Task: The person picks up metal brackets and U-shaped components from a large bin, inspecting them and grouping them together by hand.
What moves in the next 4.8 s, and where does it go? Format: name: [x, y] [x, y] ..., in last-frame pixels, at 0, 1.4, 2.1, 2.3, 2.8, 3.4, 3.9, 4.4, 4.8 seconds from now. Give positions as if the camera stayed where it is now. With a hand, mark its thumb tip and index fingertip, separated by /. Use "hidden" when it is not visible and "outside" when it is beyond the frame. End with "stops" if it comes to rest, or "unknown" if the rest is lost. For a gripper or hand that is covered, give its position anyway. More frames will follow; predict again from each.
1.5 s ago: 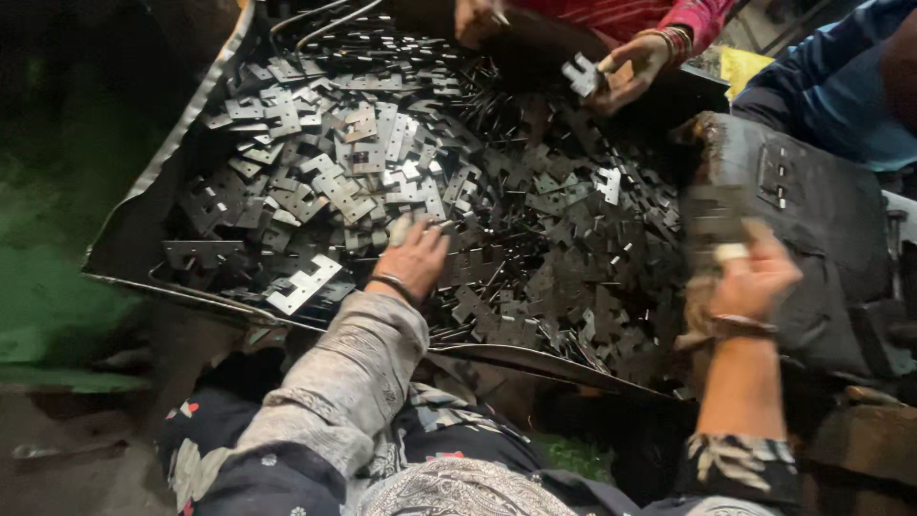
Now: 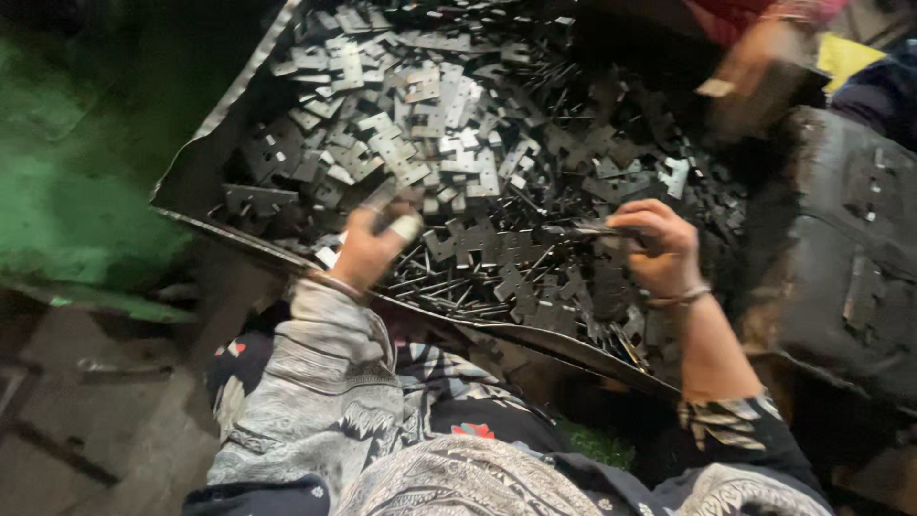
silver hinge bracket: [387, 208] [453, 273] [888, 299] [870, 279] [863, 300] hidden hidden hidden hidden
dark notched plate: [587, 232] [513, 257] hidden hidden hidden hidden hidden hidden hidden
silver hinge bracket: hidden hidden hidden hidden [366, 172] [475, 271] [480, 266] [790, 240] [819, 269]
dark notched plate: hidden hidden hidden hidden [546, 233] [591, 270] [542, 253] hidden hidden
left hand: [405, 238]/[405, 200] [438, 250]/[458, 240] [472, 273]/[470, 240] [462, 269]/[461, 239] [394, 208]/[373, 185] [469, 268]/[468, 268] [477, 253]/[485, 234] [463, 267]/[457, 221] [447, 237]/[449, 226]
right hand: [613, 254]/[606, 233] [519, 273]/[525, 243] [847, 282]/[861, 252] [833, 299]/[872, 268] [561, 250]/[560, 223] [627, 276]/[628, 259] [541, 275]/[547, 238] [773, 272]/[789, 238] [763, 267]/[798, 249]

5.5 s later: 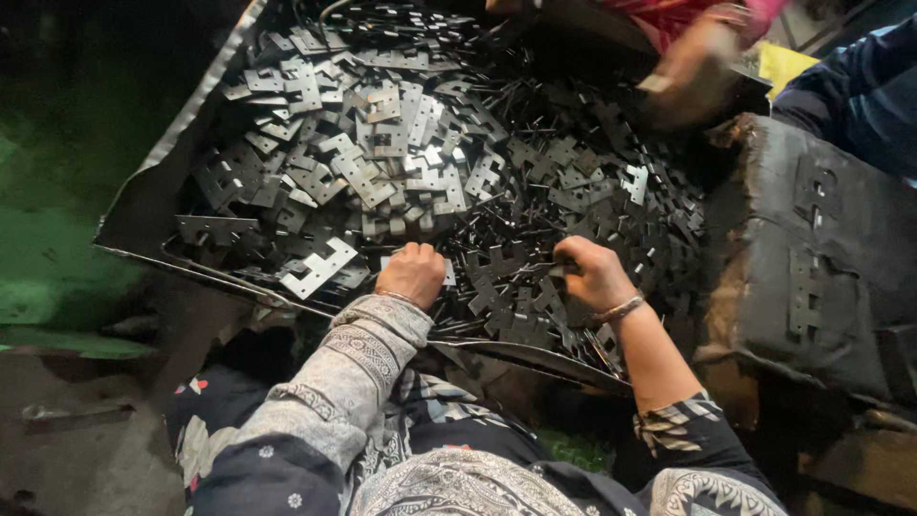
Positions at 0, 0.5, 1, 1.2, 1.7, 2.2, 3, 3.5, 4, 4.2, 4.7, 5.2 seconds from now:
silver hinge bracket: [421, 269] [351, 225] [420, 267] [462, 279] [666, 264] [770, 271] [823, 299] hidden hidden hidden hidden hidden
dark notched plate: [559, 267] [622, 249] [543, 248] [505, 251] hidden hidden hidden hidden hidden hidden hidden hidden
silver hinge bracket: [318, 268] [318, 268] [318, 268] [318, 268] [337, 263] [333, 215] [427, 261] [419, 243] [604, 263] [841, 310] [819, 305] [819, 305]
dark notched plate: hidden hidden hidden hidden hidden hidden [580, 294] [588, 257] hidden hidden hidden hidden
left hand: [429, 267]/[427, 263] [363, 224]/[371, 208] [410, 241]/[427, 234] [447, 253]/[466, 246] [387, 269]/[350, 249] [322, 211]/[318, 197] [425, 263]/[433, 230] [429, 250]/[428, 229] [511, 279]/[525, 256] [474, 280]/[486, 270] [479, 259]/[498, 247] [457, 235]/[472, 226]
right hand: [565, 268]/[558, 250] [633, 236]/[635, 225] [543, 246]/[542, 212] [505, 275]/[505, 228] [673, 274]/[655, 249] [744, 280]/[758, 260] [599, 292]/[597, 285] [597, 278]/[605, 243] [621, 286]/[616, 255] [802, 300]/[829, 269] [567, 296]/[584, 265] [597, 288]/[596, 263]

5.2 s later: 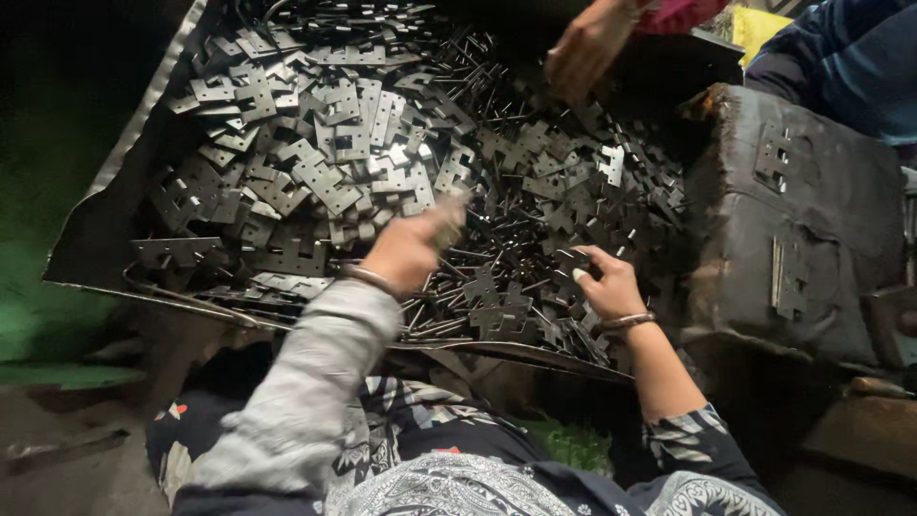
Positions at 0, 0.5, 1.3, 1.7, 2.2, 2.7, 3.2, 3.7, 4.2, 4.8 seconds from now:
silver hinge bracket: [449, 218] [409, 218] [830, 232] [802, 275] [802, 275] [802, 275] [802, 275] hidden hidden hidden
dark notched plate: [576, 261] [612, 248] hidden hidden hidden hidden hidden hidden hidden hidden
silver hinge bracket: hidden hidden hidden [385, 223] [334, 194] [393, 238] [524, 248] [786, 260] [781, 262] hidden
dark notched plate: hidden hidden hidden hidden [572, 226] [577, 251] [535, 257] hidden hidden hidden
silver hinge bracket: hidden hidden hidden hidden hidden hidden hidden hidden [399, 201] [466, 258]
left hand: [428, 233]/[443, 223] [430, 231]/[435, 218] [367, 231]/[352, 185] [383, 223]/[389, 214] [351, 227]/[351, 176] [402, 243]/[404, 233] [486, 251]/[482, 236] [432, 234]/[440, 204] [394, 204]/[382, 183] [466, 260]/[470, 256]
right hand: [578, 275]/[575, 250] [605, 255]/[603, 234] [816, 277]/[842, 242] [604, 228]/[605, 205] [587, 253]/[578, 232] [594, 275]/[580, 238] [551, 273]/[551, 242] [755, 270]/[772, 238] [590, 276]/[604, 261] [632, 260]/[626, 240]

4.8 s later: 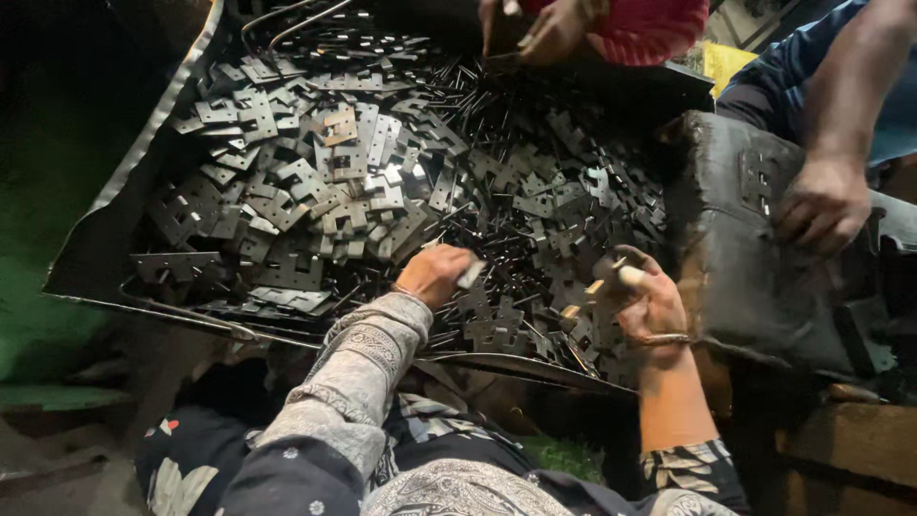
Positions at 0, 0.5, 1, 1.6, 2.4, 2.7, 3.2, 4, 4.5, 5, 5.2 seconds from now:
silver hinge bracket: [464, 272] [472, 298] [784, 269] [780, 292] [780, 292] hidden hidden hidden hidden hidden hidden
dark notched plate: [609, 280] [479, 302] hidden hidden hidden hidden hidden hidden hidden hidden hidden
silver hinge bracket: hidden hidden hidden [385, 222] [444, 280] [420, 261] [566, 271] [785, 284] stops
dark notched plate: hidden hidden hidden hidden [595, 299] [560, 266] hidden hidden hidden hidden hidden
silver hinge bracket: hidden hidden hidden hidden hidden hidden hidden [382, 260] [431, 284] [432, 281] [414, 283]
dark notched plate: hidden hidden hidden hidden hidden hidden hidden [488, 297] [501, 302] [517, 314] [542, 303]
left hand: [464, 274]/[468, 271] [467, 278]/[484, 268] [341, 243]/[312, 220] [378, 233]/[382, 228] [454, 279]/[457, 274] [451, 259]/[454, 250] [464, 289]/[446, 266] [374, 249]/[397, 236] [453, 300]/[431, 284] [439, 295]/[428, 291] [415, 298]/[412, 289]
right hand: [625, 275]/[619, 256] [488, 310]/[479, 279] [763, 284]/[791, 250] [557, 309]/[574, 285] [608, 283]/[605, 275] [558, 274]/[559, 244] [595, 287]/[594, 259] [502, 316]/[504, 279] [502, 316]/[497, 291] [534, 313]/[537, 299] [560, 292]/[565, 276]

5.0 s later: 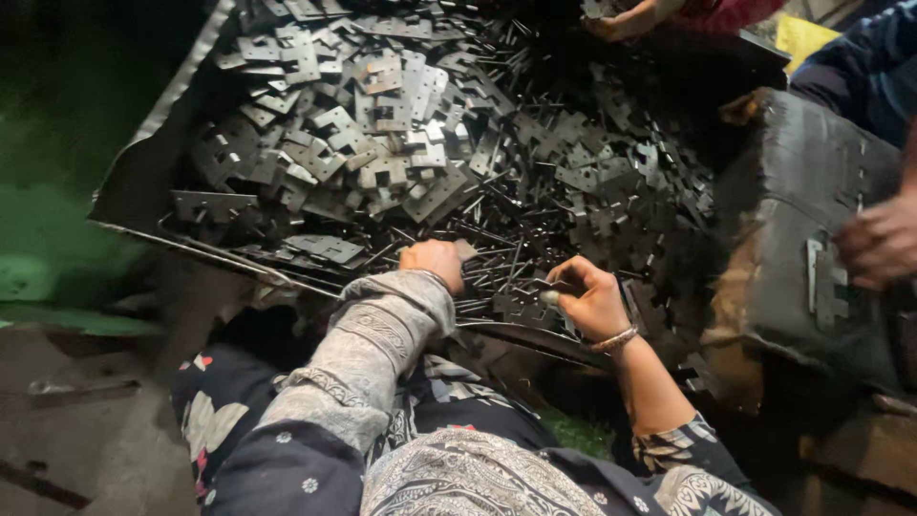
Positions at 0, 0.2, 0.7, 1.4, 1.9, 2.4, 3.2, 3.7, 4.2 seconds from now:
silver hinge bracket: [447, 254] [430, 255] [336, 254] [577, 275] [825, 264] [823, 266] hidden hidden hidden
dark notched plate: [533, 294] [559, 284] [541, 286] hidden hidden hidden hidden hidden hidden
silver hinge bracket: hidden hidden hidden hidden [346, 226] [314, 193] [399, 227] [455, 254] [527, 261]
dark notched plate: hidden hidden hidden hidden hidden hidden [635, 249] [536, 244] hidden
left hand: [453, 269]/[442, 264] [430, 270]/[427, 261] [347, 229]/[345, 218] [402, 266]/[376, 258] [369, 233]/[363, 223] [325, 184]/[340, 171] [409, 238]/[423, 227] [438, 241]/[455, 231] [484, 282]/[477, 257]
right hand: [550, 294]/[555, 280] [579, 274]/[586, 258] [548, 275]/[542, 255] [600, 279]/[582, 253] [796, 273]/[806, 255] [586, 307]/[611, 281] [642, 261]/[646, 245] [542, 256]/[540, 223] [560, 271]/[533, 241]

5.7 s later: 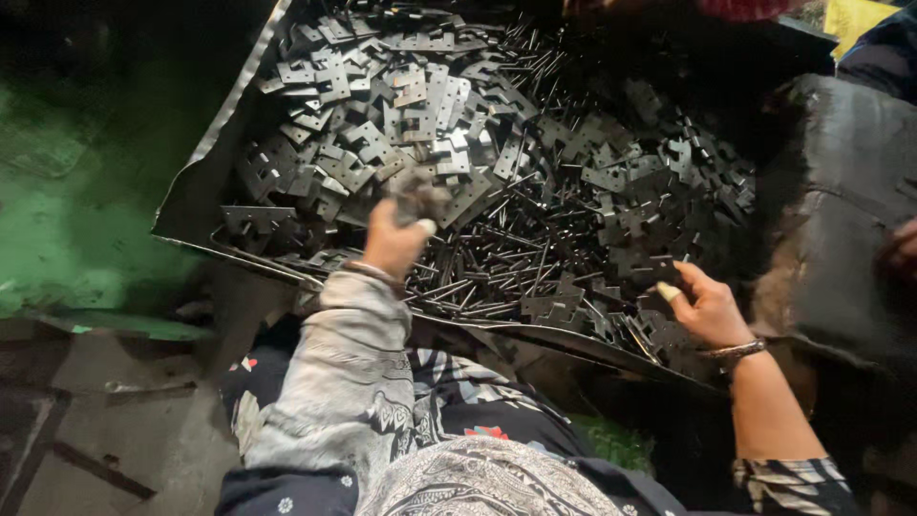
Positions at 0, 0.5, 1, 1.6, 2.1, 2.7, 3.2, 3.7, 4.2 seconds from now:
silver hinge bracket: [415, 201] [459, 271] [514, 277] [770, 257] [879, 277] hidden hidden hidden hidden
dark notched plate: [652, 272] [647, 280] [523, 281] hidden hidden hidden hidden hidden hidden
silver hinge bracket: hidden hidden hidden [347, 253] [306, 213] [477, 266] [469, 269] [456, 212] [490, 272]
dark notched plate: hidden hidden hidden hidden hidden hidden [546, 275] [588, 261] [505, 280]
left hand: [433, 221]/[426, 197] [448, 283]/[457, 270] [501, 247]/[518, 233] [366, 267]/[366, 257] [372, 193]/[373, 181] [486, 266]/[485, 266] [469, 273]/[474, 272] [478, 200]/[484, 191] [481, 244]/[499, 237]
right hand: [663, 289]/[664, 266] [658, 266]/[650, 254] [529, 304]/[524, 255] [786, 263]/[793, 251] [686, 278]/[690, 265] [668, 292]/[678, 278] [555, 287]/[547, 253] [599, 270]/[601, 259] [510, 284]/[503, 249]

